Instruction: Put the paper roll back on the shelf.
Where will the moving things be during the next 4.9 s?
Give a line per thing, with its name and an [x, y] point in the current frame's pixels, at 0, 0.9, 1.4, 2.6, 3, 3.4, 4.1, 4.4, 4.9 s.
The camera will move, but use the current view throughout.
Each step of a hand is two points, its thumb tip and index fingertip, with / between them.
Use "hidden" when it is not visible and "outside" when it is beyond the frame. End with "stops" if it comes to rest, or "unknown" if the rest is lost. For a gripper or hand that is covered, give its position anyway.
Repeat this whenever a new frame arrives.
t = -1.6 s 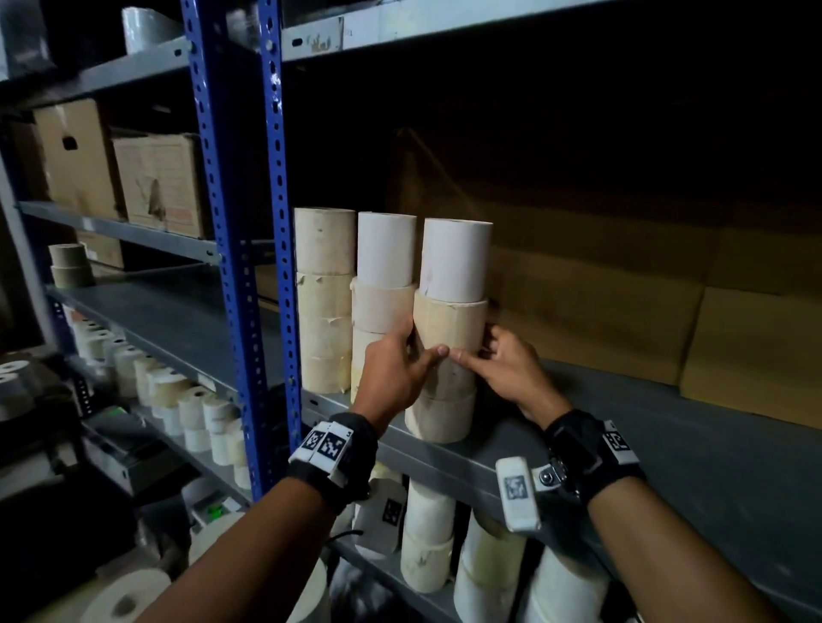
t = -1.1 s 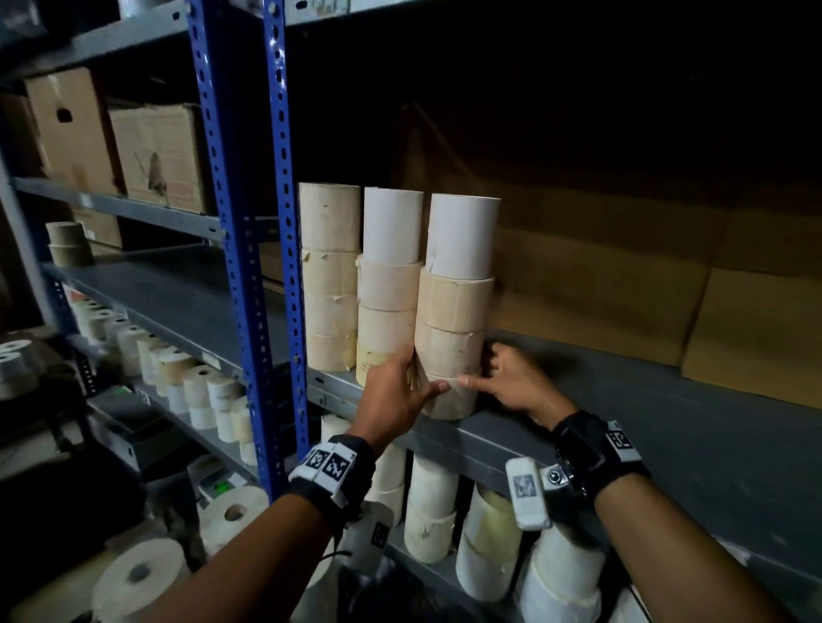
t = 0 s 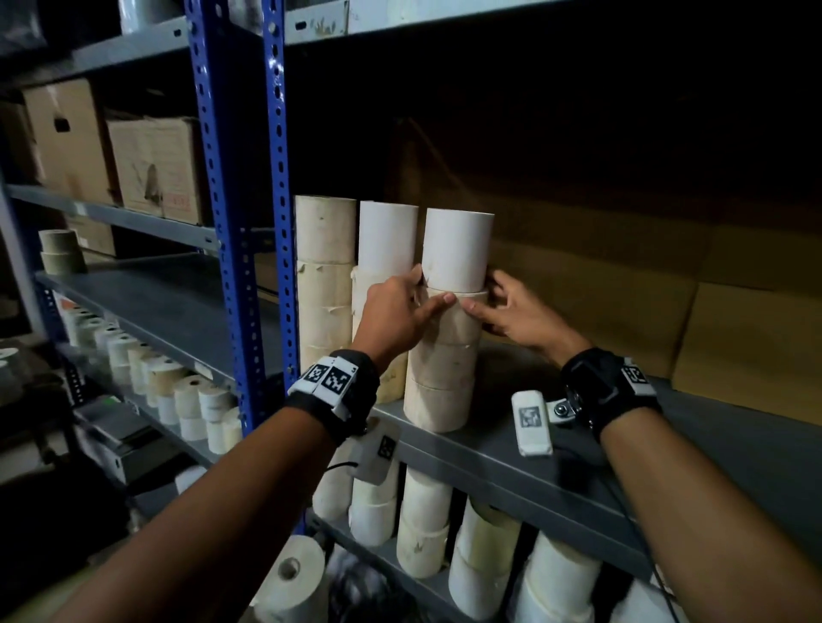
cream paper roll: hidden outside outside outside [394, 601] [521, 422] [505, 424] [505, 425] [509, 435]
white paper roll: hidden hidden hidden outside outside [629, 474] [572, 378] [517, 366] [519, 378]
left hand: [455, 292]/[435, 285] outside outside outside outside/[386, 555] [556, 456]/[520, 392] [524, 480]/[482, 427] [521, 471]/[483, 432] [520, 433]/[494, 393]
right hand: [459, 298]/[468, 274] outside outside outside outside/[500, 584] [604, 513]/[661, 416] [561, 402]/[597, 334] [502, 385]/[539, 329] [529, 433]/[540, 365]

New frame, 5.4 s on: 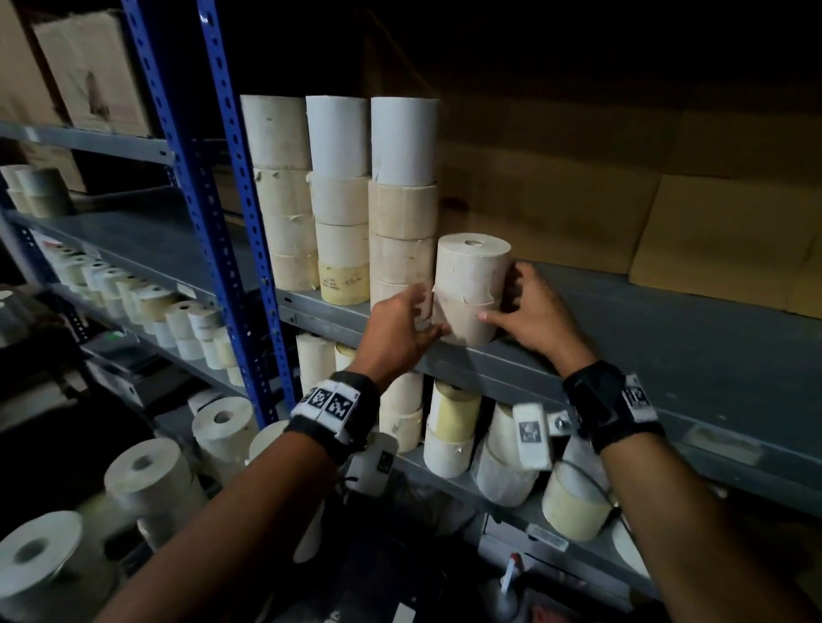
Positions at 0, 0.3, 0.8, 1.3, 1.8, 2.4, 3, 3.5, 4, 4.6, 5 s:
cream paper roll: hidden hidden [230, 563] [225, 588] outside [314, 550] [482, 267] [484, 221] [480, 224] stops
tall cream paper roll: hidden hidden [228, 608] [230, 600] [231, 594] [390, 573] [569, 355] [575, 234] [506, 142] [490, 149] [490, 149]
left hand: [449, 329]/[433, 294] [346, 469]/[335, 443] [245, 565]/[222, 530] [229, 615]/[206, 569] outside [323, 591]/[302, 517] [506, 302]/[477, 212] [522, 220]/[477, 180] [483, 226]/[448, 190] [476, 252]/[455, 248] [471, 247]/[455, 246]
right hand: [472, 320]/[503, 274] [406, 494]/[415, 459] [289, 594]/[296, 547] outside/[268, 577] outside/[239, 561] [376, 606]/[399, 527] [544, 359]/[584, 298] [552, 221]/[619, 156] [485, 116]/[554, 36] [487, 255]/[503, 237] [485, 259]/[494, 238]

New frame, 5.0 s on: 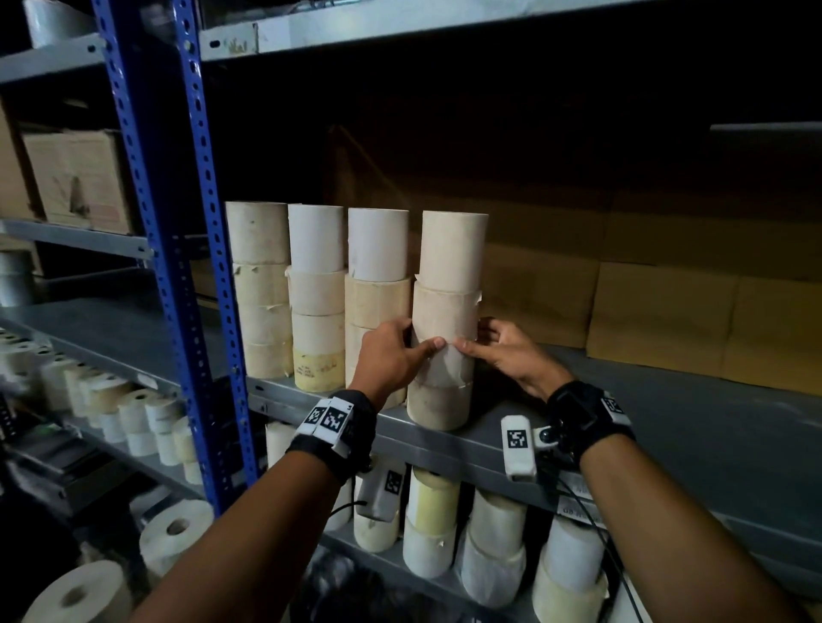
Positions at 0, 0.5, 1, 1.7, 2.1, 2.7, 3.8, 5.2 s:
cream paper roll with torn edge: [243, 570] [243, 570] [243, 570] [243, 570] [243, 570] [253, 556] outside [509, 415]
off-white paper roll: hidden hidden hidden hidden hidden hidden outside [564, 363]
left hand: [442, 337]/[427, 335] [447, 302]/[428, 296] [447, 302]/[428, 303] outside outside [270, 592]/[256, 528] outside [526, 462]/[491, 425]
right hand: [456, 347]/[462, 327] [459, 293]/[476, 265] [464, 278]/[462, 276] outside outside outside/[294, 610] outside/[383, 613] [556, 385]/[604, 325]

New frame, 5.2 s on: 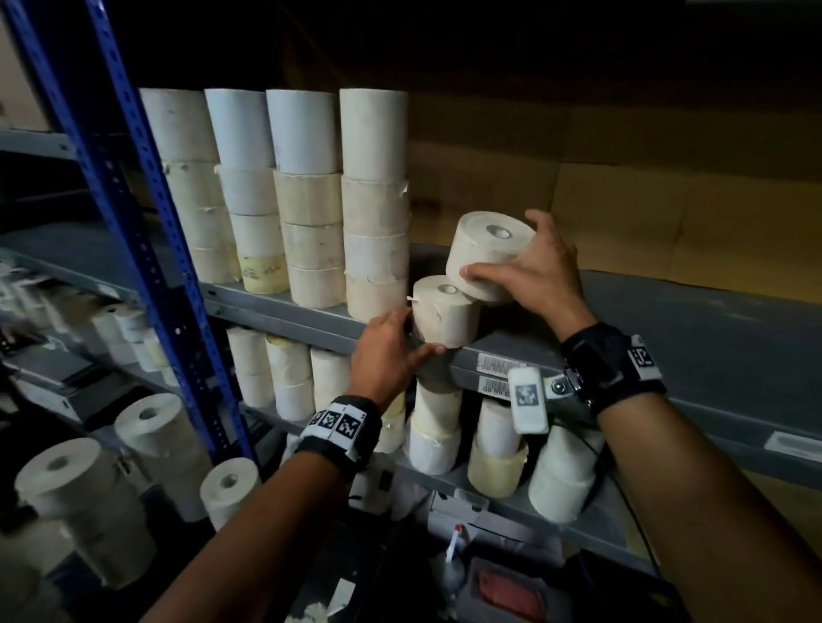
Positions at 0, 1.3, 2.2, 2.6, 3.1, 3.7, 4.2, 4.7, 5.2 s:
off-white paper roll: [489, 256] [450, 262] stops
cream paper roll: [230, 489] [230, 489] [230, 489] [230, 489] [236, 486] [162, 619] outside [301, 552] [454, 304]
tall white paper roll: hidden hidden [201, 540] [210, 530] [219, 520] [228, 509] [267, 613] [368, 586] [522, 381]
left hand: [445, 346]/[420, 316] [437, 302]/[420, 280] outside [238, 528]/[225, 497] [252, 509]/[236, 468] outside/[161, 592] outside/[179, 620] [311, 604]/[311, 511] [469, 353]/[449, 258]
right hand: [469, 271]/[526, 214] [459, 306]/[474, 281] outside/[291, 621] [285, 581]/[291, 551] [286, 554]/[287, 529] [227, 543]/[233, 488] outside/[285, 584] [360, 614]/[402, 537] [497, 390]/[550, 327]

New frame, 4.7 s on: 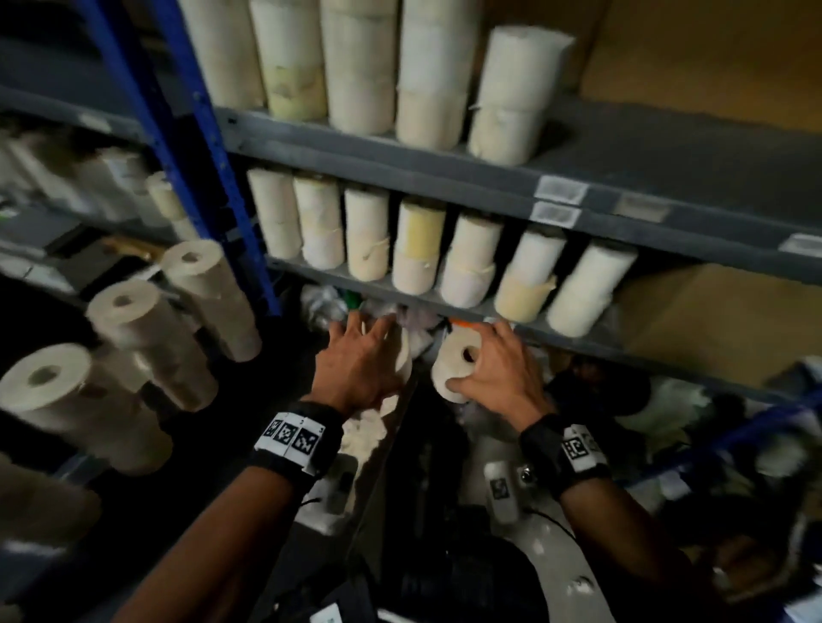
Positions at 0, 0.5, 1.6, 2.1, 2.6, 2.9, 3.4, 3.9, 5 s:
off-white paper roll: [523, 68] [523, 68] [523, 68] [523, 68] [521, 84] stops
cream paper roll: [389, 352] [569, 94] [550, 4] [540, 9] [539, 3] [537, 4] [542, 3] [542, 3] hidden
tall white paper roll: [457, 365] [624, 174] outside outside outside outside outside outside hidden
left hand: [405, 385]/[391, 322] [580, 147]/[562, 42] [555, 25]/outside [531, 39]/[512, 17] [535, 38]/[510, 36] [532, 41]/[506, 42] outside outside [280, 511]/[272, 495]
right hand: [446, 388]/[470, 338] [594, 188]/[643, 128] outside outside [549, 32]/[541, 38] [542, 35]/[540, 41] outside outside [328, 485]/[319, 465]

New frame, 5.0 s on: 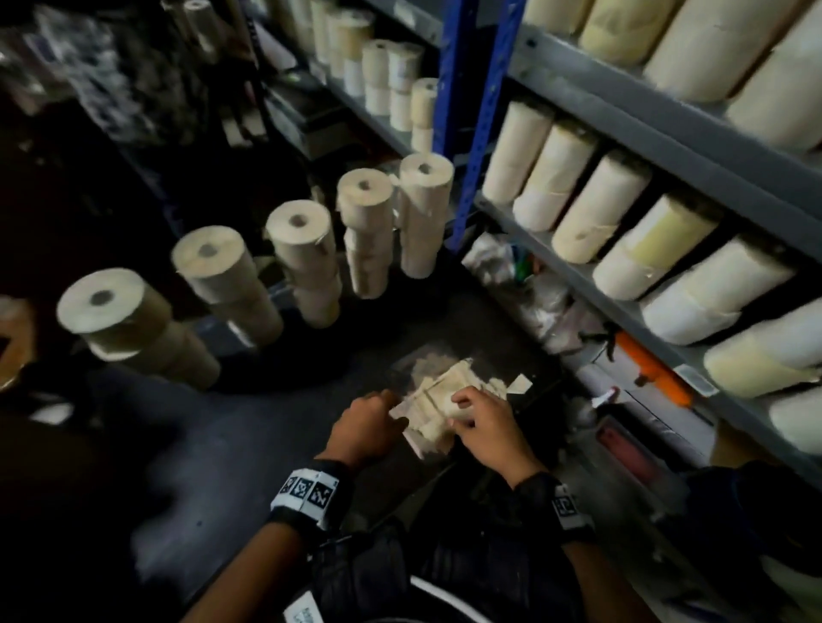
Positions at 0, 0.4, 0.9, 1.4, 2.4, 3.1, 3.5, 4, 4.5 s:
tan paper roll: [112, 308] [112, 308] [106, 304] [93, 310] [158, 430] [533, 430] outside outside outside
wide off-white paper roll: [139, 343] [139, 343] hidden hidden [205, 397] [640, 471] outside outside outside
left hand: [407, 421]/[404, 403] [308, 429]/[296, 415] [144, 319]/[65, 296] [123, 327]/[58, 280] [178, 456]/[133, 407] [560, 484]/[544, 385] outside outside outside
right hand: [450, 425]/[450, 405] [364, 427]/[359, 408] [237, 393]/[223, 368] [179, 384]/[170, 342] [203, 441]/[219, 355] [597, 506]/[654, 416] outside outside outside

